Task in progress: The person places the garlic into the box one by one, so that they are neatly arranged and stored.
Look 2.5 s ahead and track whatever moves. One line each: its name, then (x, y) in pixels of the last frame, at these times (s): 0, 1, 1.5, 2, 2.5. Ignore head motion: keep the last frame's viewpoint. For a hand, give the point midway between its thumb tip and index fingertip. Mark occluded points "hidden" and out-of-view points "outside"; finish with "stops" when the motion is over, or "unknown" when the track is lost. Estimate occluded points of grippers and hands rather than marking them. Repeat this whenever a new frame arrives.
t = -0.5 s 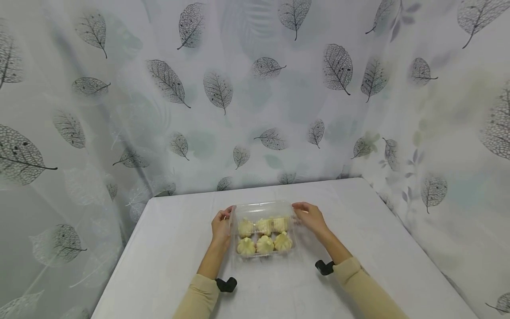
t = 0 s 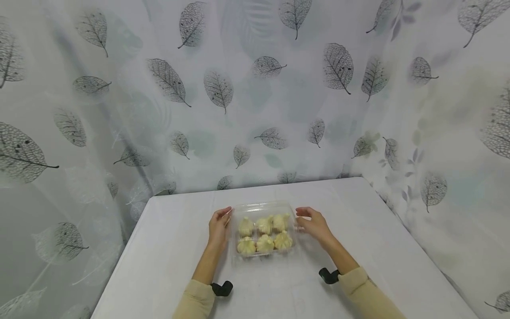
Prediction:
left hand: (231, 212) (230, 235) (233, 245) (236, 251) (236, 252)
right hand: (299, 214) (302, 229) (302, 239) (301, 246) (300, 246)

